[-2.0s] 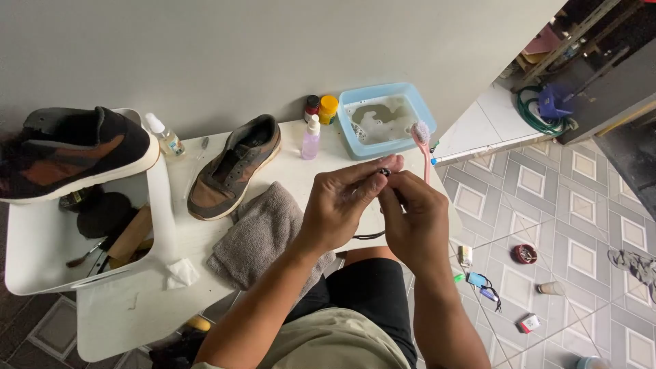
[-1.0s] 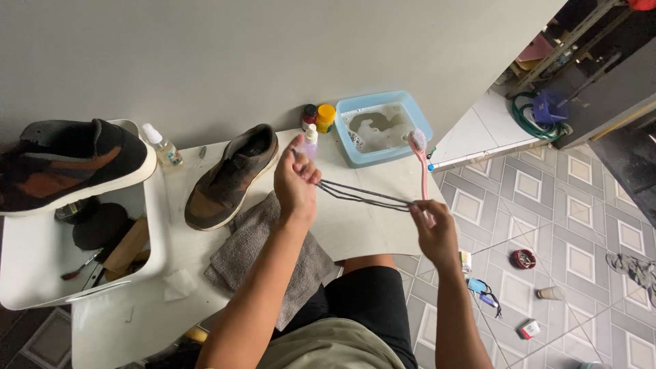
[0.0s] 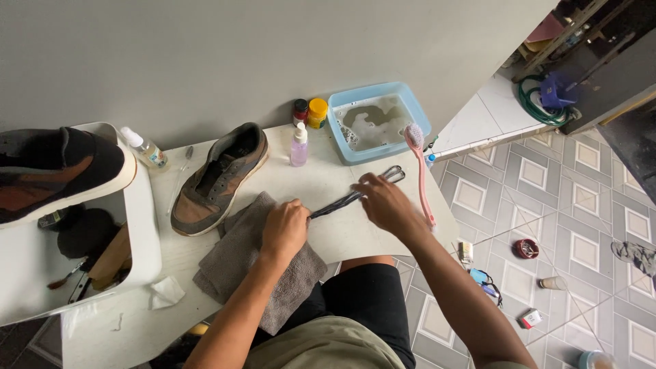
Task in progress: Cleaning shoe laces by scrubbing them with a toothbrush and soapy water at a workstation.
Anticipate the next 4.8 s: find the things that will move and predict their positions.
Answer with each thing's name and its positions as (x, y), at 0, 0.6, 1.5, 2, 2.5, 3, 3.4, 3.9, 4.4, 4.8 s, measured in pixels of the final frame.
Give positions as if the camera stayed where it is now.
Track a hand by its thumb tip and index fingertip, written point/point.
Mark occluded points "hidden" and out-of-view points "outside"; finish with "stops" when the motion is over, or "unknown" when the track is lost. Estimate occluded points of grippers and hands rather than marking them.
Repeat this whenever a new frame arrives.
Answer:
dark folded shoelace: (352, 196) (360, 191) (367, 188) (367, 187) (368, 191) stops
pink long-handled brush: (422, 172) (419, 160) (352, 231) (352, 225) (351, 228) (345, 232) (373, 209) (371, 210) (394, 197) (421, 191)
left hand: (303, 219)/(306, 219) (306, 224)/(312, 221) (320, 225)/(320, 226) stops
right hand: (363, 199)/(352, 191) (420, 172)/(425, 152) (366, 241)/(355, 232) (364, 234)/(351, 227) (361, 239)/(348, 231) (358, 244)/(344, 235) (380, 221)/(373, 211) (376, 221)/(372, 218) (401, 212)/(394, 202) (427, 203)/(423, 192)

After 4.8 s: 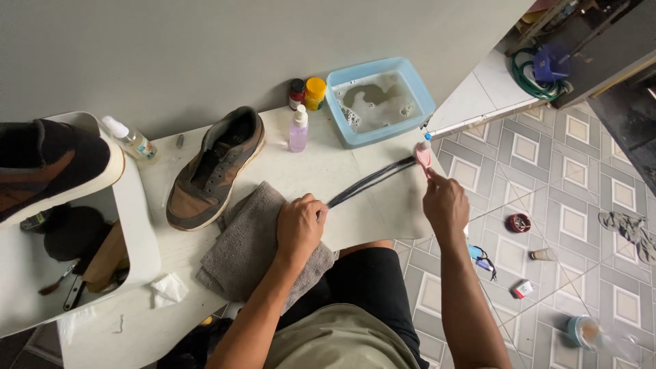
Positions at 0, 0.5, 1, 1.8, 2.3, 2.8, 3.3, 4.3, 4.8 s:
pink long-handled brush: (428, 173) (433, 174) (414, 185) (373, 207) (363, 212) (352, 219) (355, 216) (352, 221) (354, 222)
right hand: (432, 184)/(427, 174) (438, 183)/(431, 174) (416, 194)/(409, 186) (376, 214)/(369, 204) (370, 221)/(361, 214) (362, 228)/(352, 216) (364, 225)/(357, 216) (361, 229)/(351, 222) (361, 233)/(355, 227)

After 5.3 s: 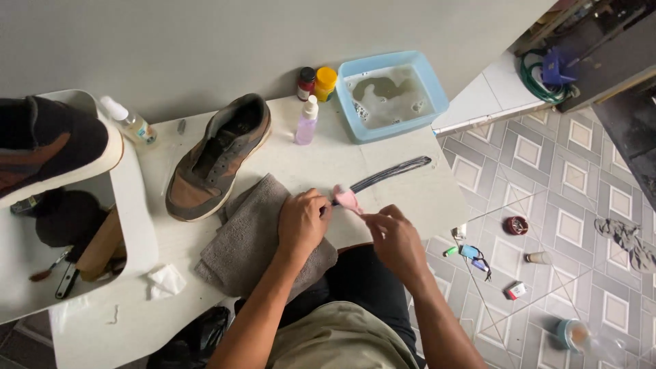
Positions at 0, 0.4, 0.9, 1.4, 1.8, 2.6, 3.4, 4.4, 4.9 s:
pink long-handled brush: (362, 215) (402, 194) (392, 198) (392, 201) (441, 180) (377, 208) (404, 193) (412, 188) (408, 187)
right hand: (369, 222)/(360, 218) (407, 204)/(401, 197) (397, 208)/(391, 204) (398, 213)/(391, 208) (439, 192)/(433, 187) (383, 213)/(376, 209) (407, 203)/(402, 198) (417, 201)/(409, 196) (412, 200)/(405, 193)

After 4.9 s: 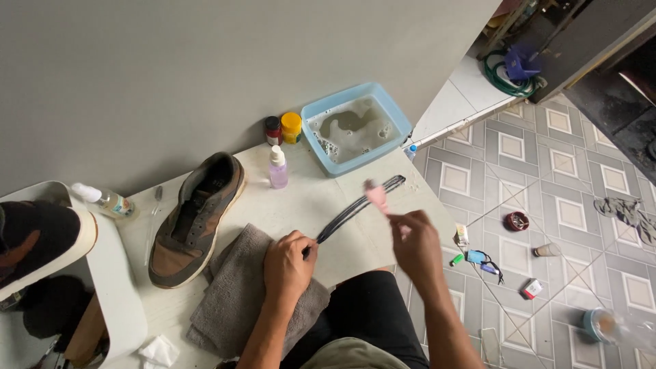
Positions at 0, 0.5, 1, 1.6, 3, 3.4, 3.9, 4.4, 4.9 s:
pink long-handled brush: (386, 213) (377, 217) (372, 224) (349, 254) (360, 245) (417, 209) (416, 209) (414, 209) (419, 202)
right hand: (392, 225)/(385, 219) (385, 230)/(376, 223) (387, 245)/(374, 225) (376, 275)/(361, 259) (377, 260)/(364, 250) (429, 226)/(422, 213) (429, 228)/(422, 215) (426, 229)/(421, 216) (431, 225)/(424, 209)

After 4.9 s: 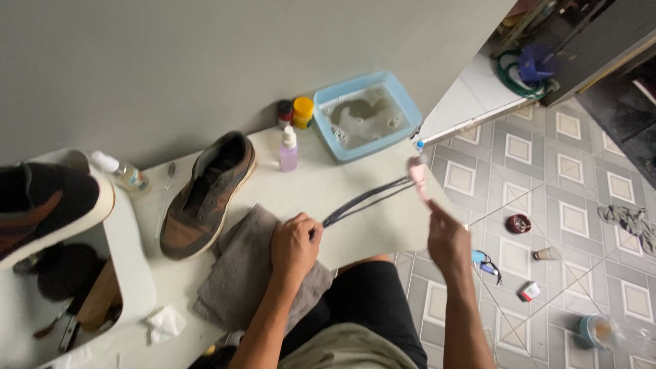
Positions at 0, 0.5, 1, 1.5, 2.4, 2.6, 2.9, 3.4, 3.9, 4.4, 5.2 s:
pink long-handled brush: (424, 195) (433, 201) (429, 192) (472, 140) (402, 211) (422, 199) (400, 210) (408, 210) (391, 218) (407, 218) (370, 225)
right hand: (435, 217)/(429, 201) (443, 221)/(438, 207) (436, 213)/(434, 198) (468, 177)/(462, 163) (419, 231)/(413, 219) (435, 225)/(430, 208) (418, 229)/(413, 217) (421, 227)/(417, 215) (410, 234)/(407, 224) (419, 235)/(416, 224) (392, 249)/(383, 235)

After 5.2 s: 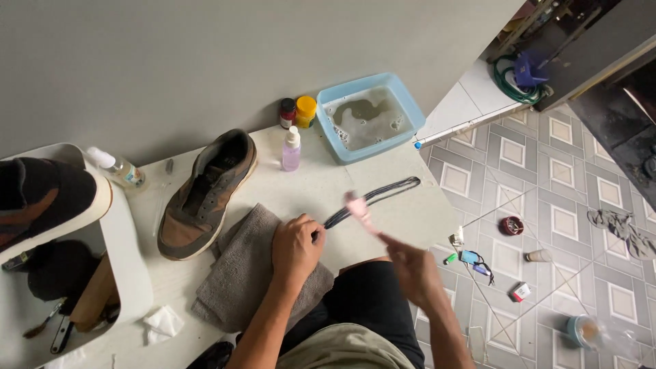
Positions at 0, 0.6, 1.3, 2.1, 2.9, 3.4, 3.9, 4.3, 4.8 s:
pink long-handled brush: (372, 228) (362, 241) (438, 202) (359, 240) (407, 217) (398, 219) (412, 216) (427, 207) (418, 207)
right hand: (394, 253)/(385, 238) (382, 261)/(369, 248) (448, 222)/(442, 209) (382, 258)/(373, 246) (419, 234)/(416, 221) (411, 236)/(410, 223) (423, 234)/(422, 223) (438, 221)/(434, 211) (429, 223)/(425, 212)

